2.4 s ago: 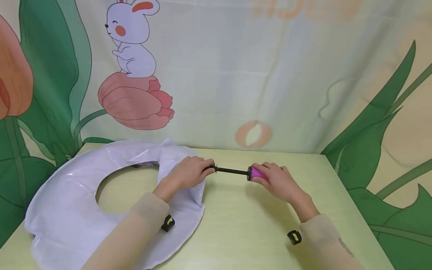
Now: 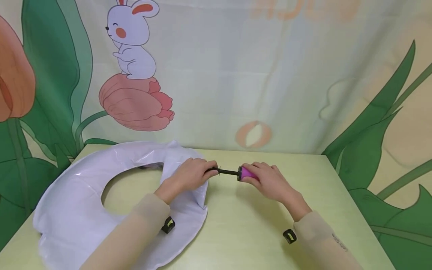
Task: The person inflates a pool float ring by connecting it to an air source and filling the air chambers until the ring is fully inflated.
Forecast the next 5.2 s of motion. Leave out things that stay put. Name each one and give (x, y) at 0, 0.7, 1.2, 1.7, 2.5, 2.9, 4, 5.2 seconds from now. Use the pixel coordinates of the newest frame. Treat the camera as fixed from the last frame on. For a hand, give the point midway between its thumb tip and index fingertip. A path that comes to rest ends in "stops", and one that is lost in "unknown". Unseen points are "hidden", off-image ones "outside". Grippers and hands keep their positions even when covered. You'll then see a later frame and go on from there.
purple and black hand air pump: (244, 173) (246, 174) (234, 173) (233, 171) (234, 171) (236, 172) (247, 170) (236, 173)
right hand: (235, 169) (235, 169) (227, 169) (227, 167) (225, 168) (228, 167) (236, 167) (230, 171)

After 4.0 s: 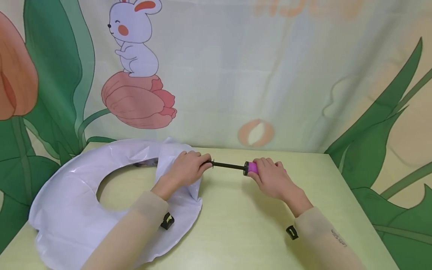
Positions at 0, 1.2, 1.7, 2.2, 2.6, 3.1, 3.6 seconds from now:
white inflatable pool ring: (117, 201) (125, 202) (129, 202) (127, 202) (122, 201) (130, 201) (129, 202)
purple and black hand air pump: (250, 168) (239, 171) (235, 171) (242, 173) (249, 173) (235, 171) (240, 171)
left hand: (208, 163) (214, 168) (218, 168) (217, 168) (211, 166) (217, 168) (220, 168)
right hand: (239, 165) (232, 169) (230, 168) (235, 170) (240, 171) (231, 169) (233, 169)

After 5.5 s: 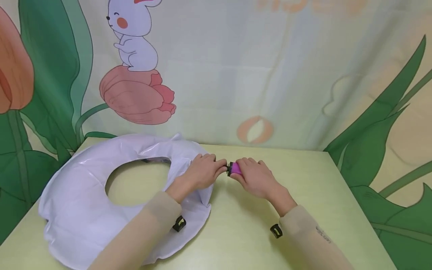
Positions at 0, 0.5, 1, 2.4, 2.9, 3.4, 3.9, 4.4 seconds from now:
white inflatable pool ring: (126, 198) (125, 198) (117, 197) (131, 198) (134, 197) (133, 196) (130, 197) (123, 196)
purple and black hand air pump: (234, 169) (240, 168) (247, 167) (236, 168) (238, 166) (243, 167) (241, 166) (257, 163)
left hand: (218, 164) (217, 165) (212, 162) (190, 161) (196, 156) (218, 161) (213, 161) (209, 160)
right hand: (228, 165) (233, 167) (237, 166) (229, 167) (230, 164) stops

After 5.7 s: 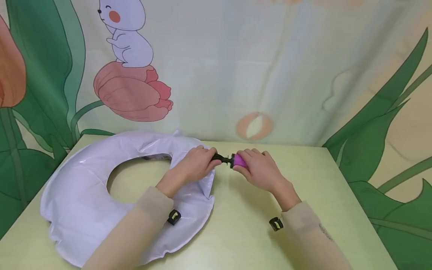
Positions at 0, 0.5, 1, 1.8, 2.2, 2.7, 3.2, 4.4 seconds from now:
white inflatable pool ring: (128, 195) (136, 195) (122, 194) (118, 196) (129, 196) (118, 195) (126, 198) (125, 196)
purple and black hand air pump: (237, 160) (239, 159) (254, 161) (256, 164) (238, 163) (253, 164) (238, 166) (242, 166)
right hand: (230, 159) (230, 158) (241, 160) (241, 162) (230, 160) (239, 162) (229, 164) (234, 162)

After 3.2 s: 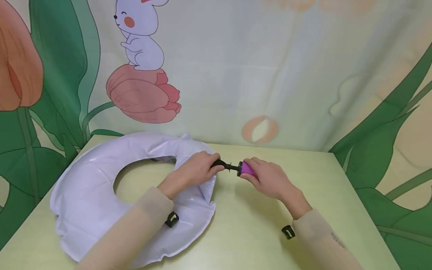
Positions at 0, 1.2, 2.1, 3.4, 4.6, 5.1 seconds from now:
purple and black hand air pump: (244, 169) (248, 169) (242, 166) (253, 168) (249, 169) (247, 169)

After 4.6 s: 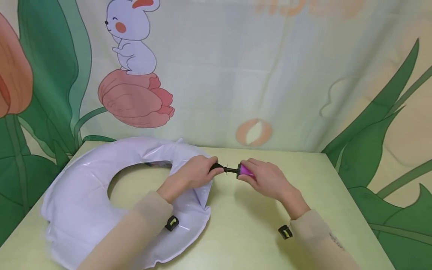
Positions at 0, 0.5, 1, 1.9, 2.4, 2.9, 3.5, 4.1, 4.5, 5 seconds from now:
white inflatable pool ring: (127, 200) (128, 200) (132, 199) (125, 199) (125, 199) (129, 199) (120, 199) (125, 199) (113, 199) (124, 199)
purple and black hand air pump: (243, 170) (241, 170) (242, 165) (247, 169) (242, 169) (237, 165) (251, 167) (232, 166) (251, 166) (238, 166)
left hand: (211, 163) (211, 164) (214, 163) (209, 165) (208, 165) (213, 163) (204, 164) (208, 164) (200, 162) (207, 164)
right hand: (235, 165) (231, 168) (234, 165) (238, 167) (235, 169) (232, 166) (244, 168) (228, 166) (241, 165) (232, 166)

